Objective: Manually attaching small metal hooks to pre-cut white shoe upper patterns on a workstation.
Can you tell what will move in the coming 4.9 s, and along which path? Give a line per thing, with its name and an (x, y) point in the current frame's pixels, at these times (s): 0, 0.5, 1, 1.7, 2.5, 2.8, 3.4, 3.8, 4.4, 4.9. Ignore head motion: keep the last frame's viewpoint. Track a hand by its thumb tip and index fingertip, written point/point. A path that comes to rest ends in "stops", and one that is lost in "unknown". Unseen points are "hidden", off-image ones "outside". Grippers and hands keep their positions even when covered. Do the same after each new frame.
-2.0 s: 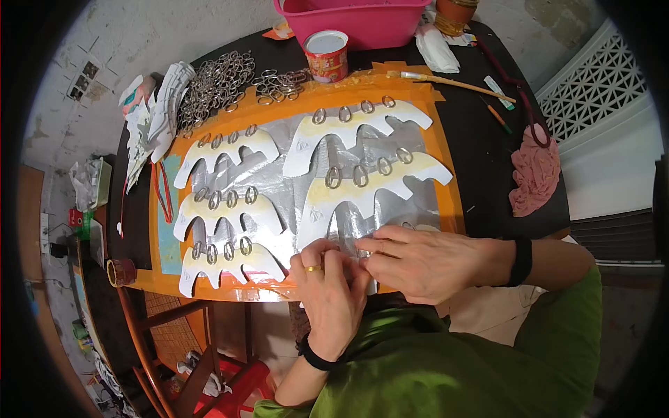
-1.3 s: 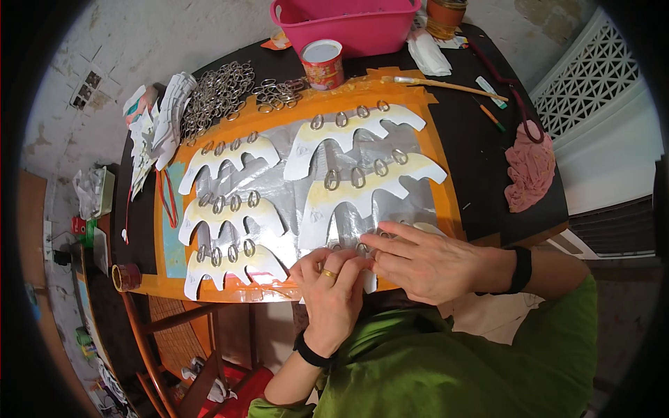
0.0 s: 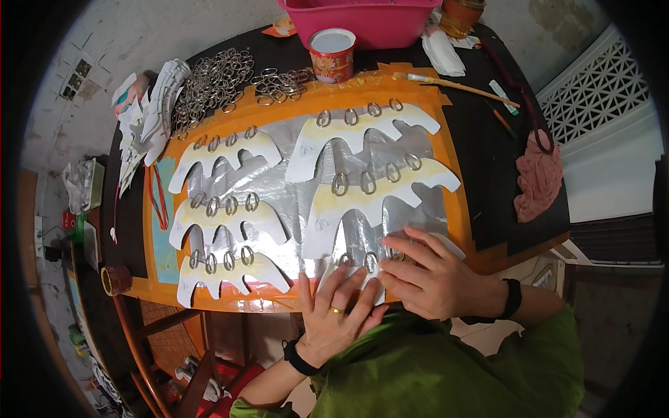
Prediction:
white shoe upper piece with metal rings: (373, 279) (375, 279) (373, 276) (374, 274) (353, 275) (352, 274) (350, 282) (341, 274) (337, 262) (329, 259)
left hand: (377, 305)/(373, 283) (379, 307)/(377, 283) (376, 299)/(366, 282) (377, 298)/(368, 277) (303, 275)/(298, 260) (302, 271)/(298, 258) (281, 272)/(294, 265) (270, 243)/(260, 214) (347, 292)/(314, 263) (345, 290)/(296, 262)
right hand: (397, 294)/(391, 279) (400, 290)/(388, 274) (396, 290)/(386, 273) (393, 289)/(385, 276) (380, 271)/(379, 255) (371, 262)/(364, 245) (362, 279)/(345, 255) (358, 290)/(357, 279) (347, 279)/(356, 266) (349, 285)/(353, 276)

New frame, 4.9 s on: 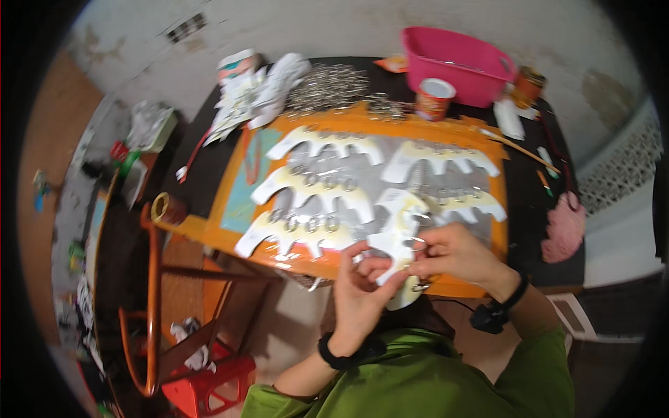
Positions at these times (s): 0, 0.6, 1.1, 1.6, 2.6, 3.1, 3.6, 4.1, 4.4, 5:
white shoe upper piece with metal rings: (398, 247) (395, 258) (401, 258) (418, 257) (425, 258) (427, 259) (427, 259) (426, 261) stops
left hand: (402, 277)/(369, 244) (399, 276)/(368, 247) (408, 279)/(375, 251) (421, 312)/(420, 298) (438, 267)/(443, 230) (435, 268)/(440, 256) (436, 269)/(437, 259) (437, 269)/(437, 263) (436, 271)/(438, 264) (430, 279)/(437, 267)
right hand: (410, 270)/(414, 265) (414, 271)/(418, 263) (420, 274)/(421, 268) (446, 262)/(448, 259) (447, 259)/(452, 257) (452, 270)/(455, 265) (451, 269)/(449, 261) (449, 275)/(445, 274) (452, 282)/(452, 280) (450, 286)/(450, 282)

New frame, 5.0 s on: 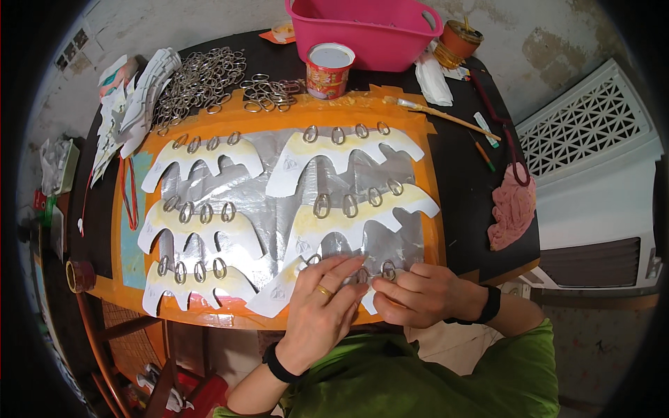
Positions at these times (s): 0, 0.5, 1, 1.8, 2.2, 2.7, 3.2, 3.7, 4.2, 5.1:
left hand: (355, 298)/(361, 287) (349, 300)/(361, 287) (351, 293)/(354, 287) (350, 292)/(338, 282) (355, 286)/(343, 281) (348, 294)/(338, 288) stops
right hand: (381, 303)/(380, 301) (379, 297)/(378, 293) (386, 296)/(368, 281) (385, 299)/(374, 286) (385, 298)/(375, 286) (387, 303)/(364, 282) (390, 300)/(370, 282) (386, 302)/(368, 284) (381, 312)/(365, 285) (398, 302)/(410, 296)

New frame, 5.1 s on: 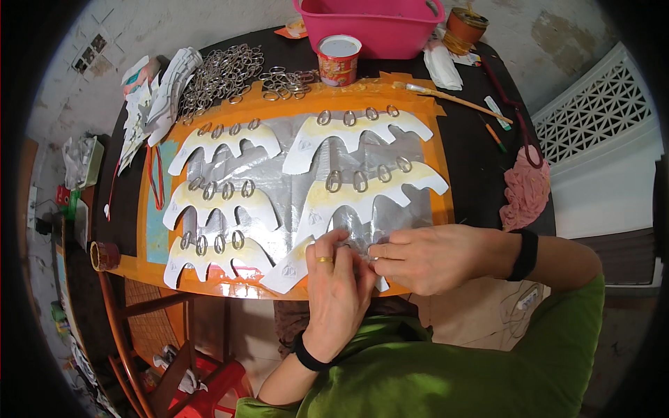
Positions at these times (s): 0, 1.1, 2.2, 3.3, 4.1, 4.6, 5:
left hand: (363, 267)/(354, 262) (356, 268)/(355, 261) (358, 296)/(366, 271) (359, 292)/(368, 272) (291, 276)/(269, 246) (291, 279)/(281, 253) (282, 275)/(277, 252)
right hand: (409, 280)/(420, 274) (411, 289)/(404, 276) (400, 288)/(390, 267) (395, 282)/(387, 268) (410, 263)/(407, 239) (408, 268)/(403, 244) (399, 268)/(391, 250)

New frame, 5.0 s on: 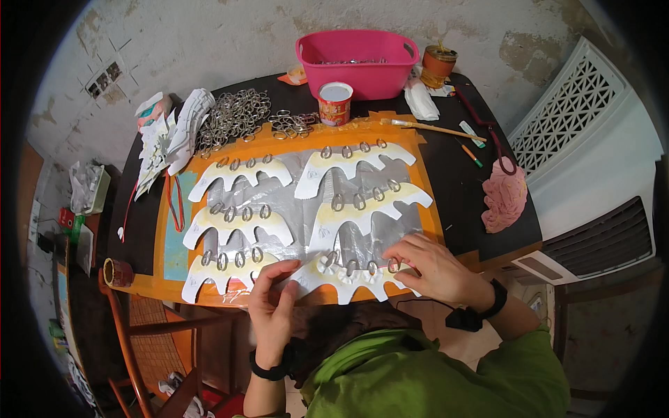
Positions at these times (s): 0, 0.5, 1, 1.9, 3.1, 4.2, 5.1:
white shoe upper piece with metal rings: (352, 279) (353, 282) (357, 282) (339, 262) (332, 272) (344, 277) (350, 272)
left hand: (296, 286)/(291, 265) (298, 287)/(290, 268) (301, 284)/(300, 285) (342, 314)/(331, 293) (353, 284)/(322, 271) (401, 336)/(388, 332) (386, 275)/(384, 265)
right hand: (398, 275)/(390, 258) (396, 277)/(388, 264) (394, 273)/(389, 270) (366, 277)/(357, 271) (364, 287)/(371, 273) (388, 267)/(390, 264) (401, 275)/(400, 269)

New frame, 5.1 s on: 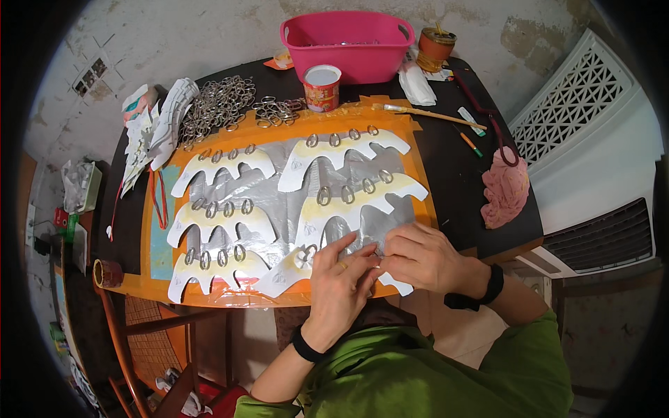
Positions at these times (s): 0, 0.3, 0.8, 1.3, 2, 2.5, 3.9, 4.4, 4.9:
left hand: (377, 273)/(375, 262) (376, 274)/(372, 265) (375, 277)/(372, 270) (376, 280)/(374, 271) (373, 282)/(374, 273) (375, 281)/(373, 274) (367, 280)/(356, 271) (369, 278)/(361, 275) (365, 283)/(358, 281)
right hand: (393, 273)/(392, 267) (389, 274)/(389, 269) (387, 279)/(387, 275) (394, 289)/(394, 285) (391, 288)/(384, 287) (396, 300)/(388, 300) (405, 295)/(388, 288) (402, 299)/(390, 285) (395, 305)/(391, 291)

